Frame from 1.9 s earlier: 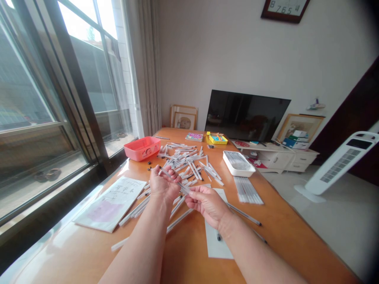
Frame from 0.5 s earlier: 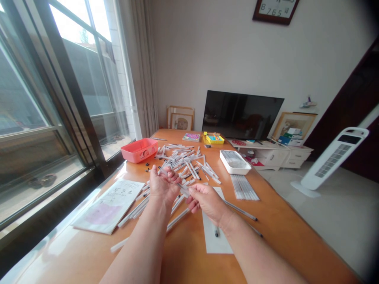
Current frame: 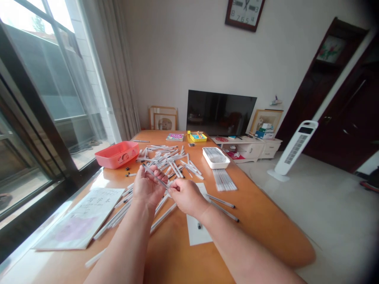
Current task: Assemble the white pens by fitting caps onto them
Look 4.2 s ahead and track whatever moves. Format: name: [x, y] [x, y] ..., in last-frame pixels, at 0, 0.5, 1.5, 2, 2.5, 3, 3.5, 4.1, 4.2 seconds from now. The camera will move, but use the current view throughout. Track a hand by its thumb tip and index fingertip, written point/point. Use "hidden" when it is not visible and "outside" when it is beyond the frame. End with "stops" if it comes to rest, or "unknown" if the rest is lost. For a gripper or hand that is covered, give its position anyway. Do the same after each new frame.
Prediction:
white pen: [160, 181] [193, 167] [235, 180] [234, 180] [233, 180] [232, 181] [232, 181] hidden hidden
left hand: [145, 166]/[155, 167] [154, 166]/[164, 168] [164, 169]/[168, 171] [166, 169]/[168, 171] [164, 169]/[167, 171] [154, 169]/[157, 171] stops
right hand: [170, 190]/[172, 194] [199, 172]/[199, 175] [241, 184]/[238, 185] unknown

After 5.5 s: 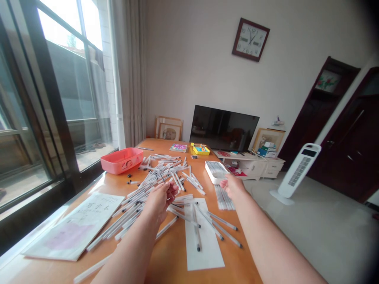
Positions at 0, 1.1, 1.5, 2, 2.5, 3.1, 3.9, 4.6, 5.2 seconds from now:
bunch of white pens: [224, 199] [224, 199] [224, 199] [226, 194] [227, 193] [222, 186] [222, 184] [229, 185] [229, 185]
thin ink refill: [163, 182] [163, 177] [168, 179] [169, 178] [170, 178] [170, 178] [169, 178] [170, 179] [175, 185]
left hand: [171, 184]/[173, 183] [173, 181]/[174, 183] [177, 184]/[178, 185] [177, 184]/[178, 185] [178, 184]/[180, 186] [178, 184]/[179, 186] [177, 183]/[178, 185] [179, 184]/[179, 183] [185, 185]/[184, 187]
right hand: [224, 175]/[224, 175] [219, 168]/[219, 168] [228, 171]/[228, 171] [216, 197]/[219, 187] [218, 197]/[219, 188] [214, 189]/[214, 181] [214, 184]/[217, 179] unknown

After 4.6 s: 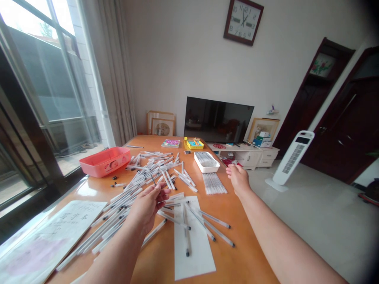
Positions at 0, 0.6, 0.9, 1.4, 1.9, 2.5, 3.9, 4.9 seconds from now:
thin ink refill: [154, 181] [158, 188] [168, 189] [195, 177] [207, 177] [207, 183] [201, 187] [189, 194]
white pen barrel: hidden hidden hidden hidden [162, 199] [163, 193] [179, 198] [179, 201]
left hand: [163, 186]/[165, 184] [169, 187]/[170, 189] [176, 191]/[180, 191] [165, 184]/[163, 183] [160, 202]/[164, 197] [165, 194]/[164, 193] [186, 201]/[187, 195] [186, 202]/[182, 203]

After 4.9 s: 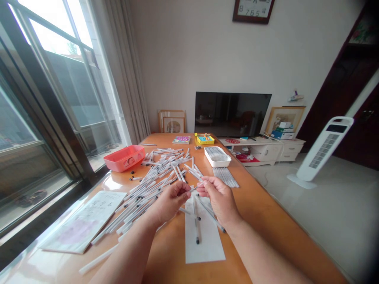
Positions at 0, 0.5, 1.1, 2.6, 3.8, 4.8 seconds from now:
white pen barrel: [187, 192] [186, 191] [167, 183] [164, 180] [178, 188] [180, 192]
small pen tip: hidden hidden hidden [183, 179] [185, 186] [185, 189]
left hand: [194, 193]/[191, 194] [192, 192]/[190, 194] [177, 181]/[175, 184] [168, 178]/[167, 182] [185, 189]/[184, 192] [185, 193]/[184, 195]
right hand: [206, 180]/[203, 180] [195, 191]/[192, 190] [200, 183]/[199, 180] [186, 182]/[186, 185] [189, 188]/[187, 187] [188, 191]/[187, 193]

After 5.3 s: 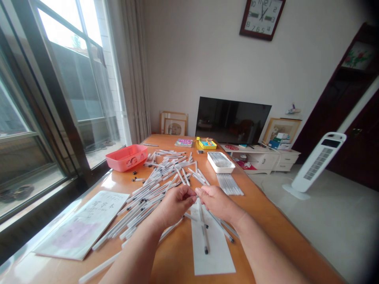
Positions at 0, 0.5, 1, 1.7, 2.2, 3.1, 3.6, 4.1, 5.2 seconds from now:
white pen barrel: [193, 196] [193, 195] [195, 194] [194, 194] [194, 192] [195, 194] [196, 193] [195, 193] [195, 187]
left hand: [200, 198]/[195, 201] [198, 196]/[195, 200] [199, 196]/[195, 201] [197, 196]/[195, 200] [197, 196]/[197, 198] [196, 196]/[195, 203] [195, 198]/[193, 203] [195, 198]/[194, 201] [184, 189]/[187, 186]
right hand: [198, 189]/[203, 203] [198, 189]/[200, 196] [200, 186]/[201, 197] [200, 185]/[203, 198] [198, 187]/[203, 198] [199, 185]/[203, 196] [198, 186]/[203, 195] [198, 185]/[203, 196] [204, 180]/[201, 185]

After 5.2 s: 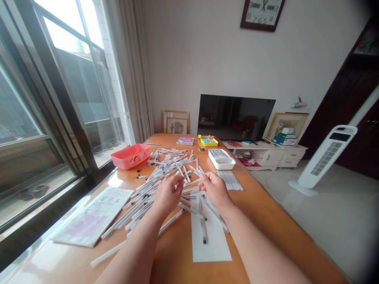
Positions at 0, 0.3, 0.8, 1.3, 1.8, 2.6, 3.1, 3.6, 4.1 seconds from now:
white pen barrel: [193, 182] [200, 179] [205, 177] [205, 177] [204, 177] [204, 177] [204, 176] [191, 175] [187, 177]
left hand: [183, 184]/[186, 182] [185, 188]/[189, 186] [190, 189]/[188, 192] [182, 188]/[181, 189] [181, 189]/[183, 190] [183, 190]/[184, 192] [182, 180]/[183, 177] [173, 175]/[171, 175] [174, 175]/[172, 175]
right hand: [202, 175]/[200, 180] [214, 171]/[212, 175] [217, 170]/[215, 175] [217, 171]/[215, 175] [217, 171]/[215, 175] [217, 170]/[215, 175] [217, 170]/[215, 174] [206, 173]/[206, 174] [202, 175]/[202, 177]

